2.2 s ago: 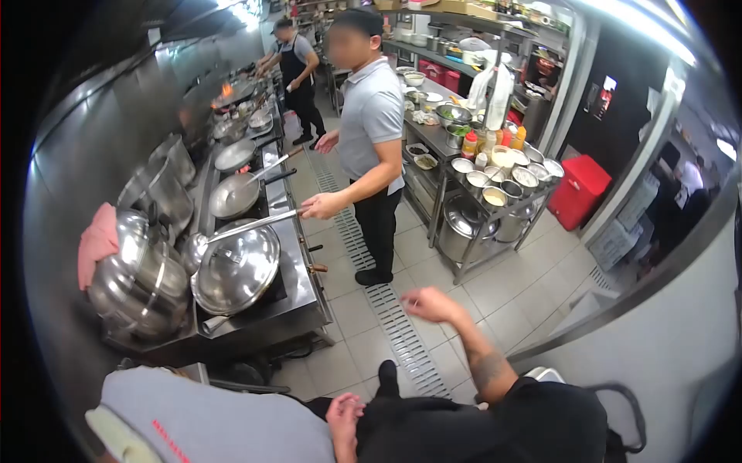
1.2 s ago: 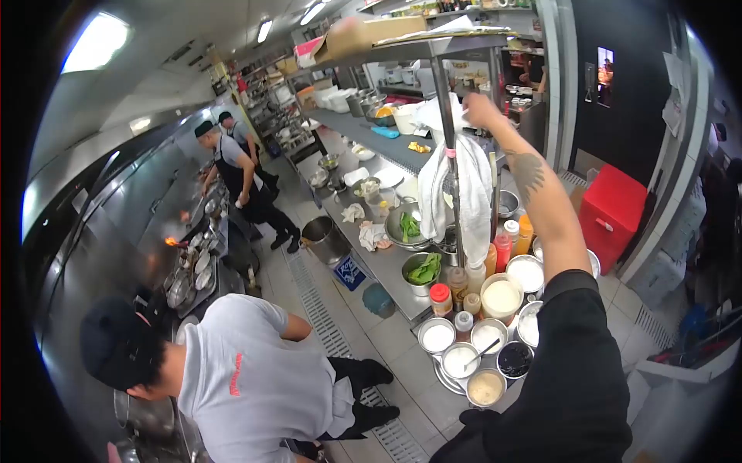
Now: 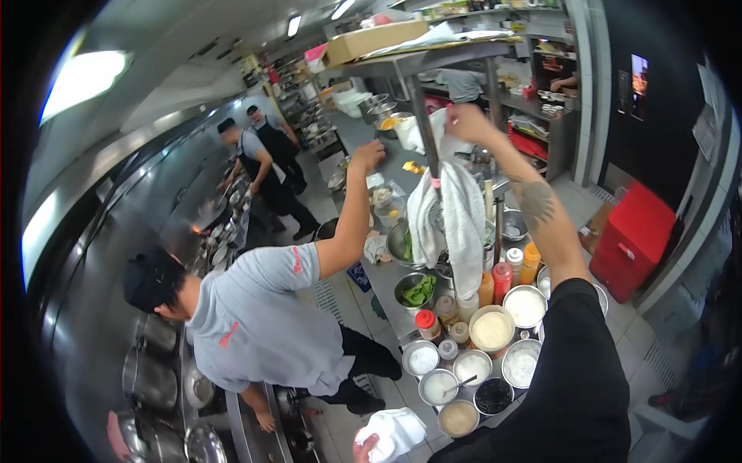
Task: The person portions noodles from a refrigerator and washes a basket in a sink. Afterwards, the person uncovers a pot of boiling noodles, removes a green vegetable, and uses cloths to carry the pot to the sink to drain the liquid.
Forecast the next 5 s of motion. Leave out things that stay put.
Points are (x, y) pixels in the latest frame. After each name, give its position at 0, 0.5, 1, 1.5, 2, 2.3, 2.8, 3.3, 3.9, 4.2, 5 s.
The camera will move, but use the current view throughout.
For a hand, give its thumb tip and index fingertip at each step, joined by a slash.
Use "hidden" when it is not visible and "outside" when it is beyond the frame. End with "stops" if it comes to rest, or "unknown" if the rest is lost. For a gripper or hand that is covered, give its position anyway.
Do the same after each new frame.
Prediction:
white cloth: (392, 433) outside outside hidden hidden hidden hidden hidden outside hidden hidden
white cloth: (438, 130) (413, 440) outside hidden hidden hidden hidden hidden hidden hidden hidden
left hand: (374, 437)/(373, 427) outside outside unknown
right hand: (450, 127)/(452, 122) (434, 394)/(419, 386) outside unknown

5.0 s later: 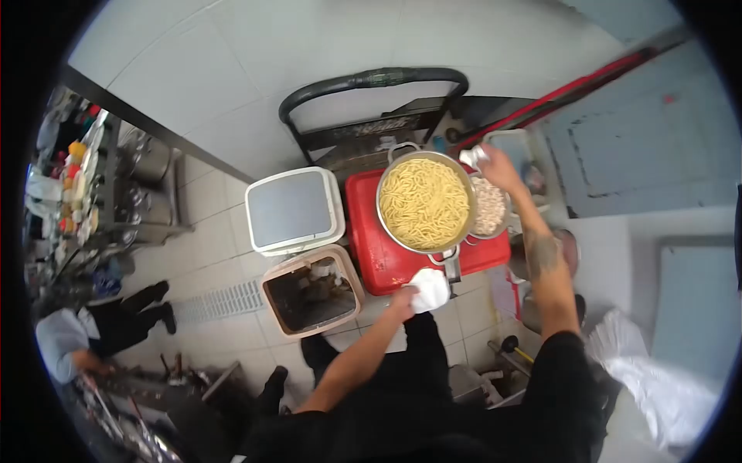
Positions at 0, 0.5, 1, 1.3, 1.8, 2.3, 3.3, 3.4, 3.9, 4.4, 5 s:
white cloth: (429, 289) (453, 279) (438, 305) (424, 331) (429, 392) outside (124, 306) (112, 267) (117, 132) (122, 76) (99, 105)
white cloth: (472, 156) (391, 160) (431, 184) (454, 217) (459, 272) (342, 375) (143, 191) (145, 158) (169, 50) (171, 19) (119, 66)
steel pot of noodles: (425, 201) (437, 215) (444, 269) (447, 302) (444, 381) outside (83, 259) (79, 216) (106, 82) (119, 45) (90, 85)
left hand: (416, 291)/(420, 282) (434, 284)/(439, 268) (422, 309)/(424, 292) (409, 334)/(414, 319) (411, 395)/(419, 381) outside (118, 301)/(124, 290) (108, 262)/(114, 252) (107, 135)/(123, 126) (113, 82)/(128, 73) (91, 115)/(101, 104)
right hand: (478, 166)/(477, 158) (394, 158)/(397, 163) (421, 182)/(422, 191) (444, 212)/(442, 222) (452, 269)/(449, 275) (317, 375)/(328, 375) (141, 184)/(143, 194) (143, 153)/(145, 163) (169, 46)/(169, 54) (171, 15)/(170, 23) (116, 65)/(117, 70)

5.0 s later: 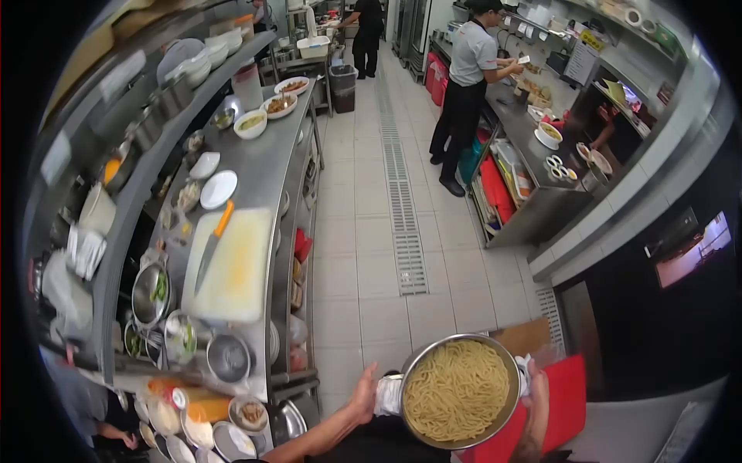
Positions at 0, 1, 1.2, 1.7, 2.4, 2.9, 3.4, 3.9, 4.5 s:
white cloth: (388, 395) (373, 87) (377, 69) (391, 36) (399, 22) (390, 14) (380, 11) (368, 9) (343, 7)
white cloth: (524, 373) (424, 79) (420, 65) (424, 39) (419, 24) (408, 16) (396, 12) (379, 9) (352, 7)
steel pot of noodles: (459, 391) (402, 84) (402, 69) (409, 39) (410, 24) (400, 16) (389, 12) (374, 9) (348, 7)
left hand: (375, 363)/(404, 381) (361, 76)/(377, 90) (367, 60)/(379, 73) (385, 32)/(393, 39) (395, 19)/(401, 23) (386, 12)/(391, 15) (377, 9)/(381, 12) (366, 8)/(368, 10) (341, 6)/(342, 8)
right hand: (536, 358)/(519, 360) (424, 76)/(422, 81) (421, 66)/(419, 70) (424, 37)/(423, 41) (420, 23)/(419, 26) (409, 15)/(408, 17) (397, 11)/(396, 13) (380, 9)/(380, 10) (352, 6)/(352, 7)

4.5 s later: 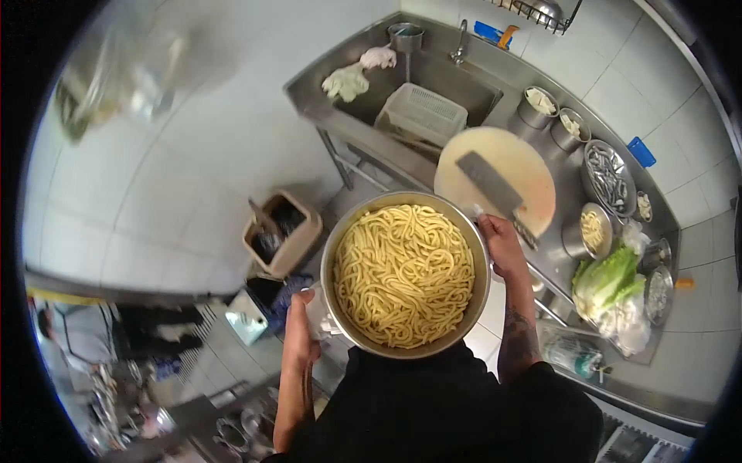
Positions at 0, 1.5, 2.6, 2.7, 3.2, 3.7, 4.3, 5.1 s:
white cloth: (321, 313) (372, 91) (394, 101) (394, 102) (400, 112) (399, 108) (395, 104) (371, 91)
white cloth: (477, 215) hidden hidden hidden hidden hidden hidden (497, 124)
steel pot of noodles: (405, 274) (428, 113) (453, 127) (454, 128) (460, 132) (460, 123) (458, 136) (433, 111)
left hand: (307, 296)/(323, 291) (374, 81)/(384, 88) (395, 92)/(407, 97) (395, 94)/(406, 98) (397, 105)/(407, 108) (395, 103)/(407, 103) (393, 95)/(402, 100) (371, 81)/(386, 87)
right hand: (481, 218)/(473, 232) (491, 133)/(479, 139) (504, 150)/(502, 160) (505, 151)/(503, 163) (504, 150)/(506, 167) (500, 141)/(500, 157) (514, 163)/(511, 170) (500, 121)/(493, 136)

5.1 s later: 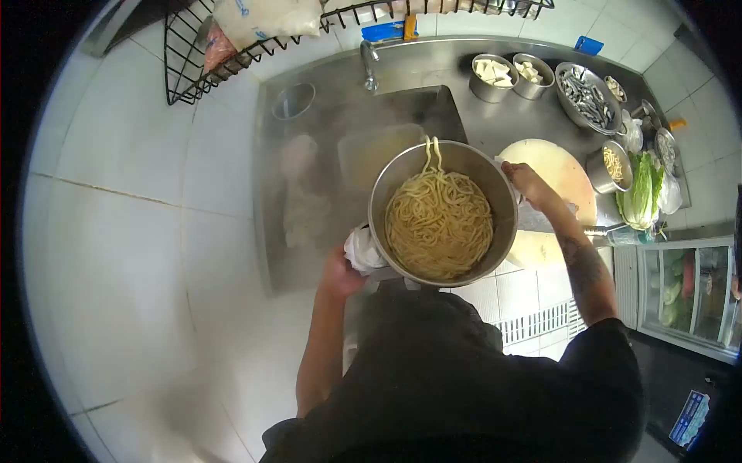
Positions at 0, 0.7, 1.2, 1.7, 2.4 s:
white cloth: (500, 164) (494, 163) (506, 181) hidden hidden
left hand: (350, 237)/(369, 228) (344, 236)/(357, 227) (341, 252)/(352, 243) (347, 255)/(356, 252) (354, 258)/(357, 250)
right hand: (504, 163)/(502, 178) (502, 163)/(496, 171) (510, 178)/(500, 182) (513, 180)/(502, 186) (517, 182)/(506, 187)

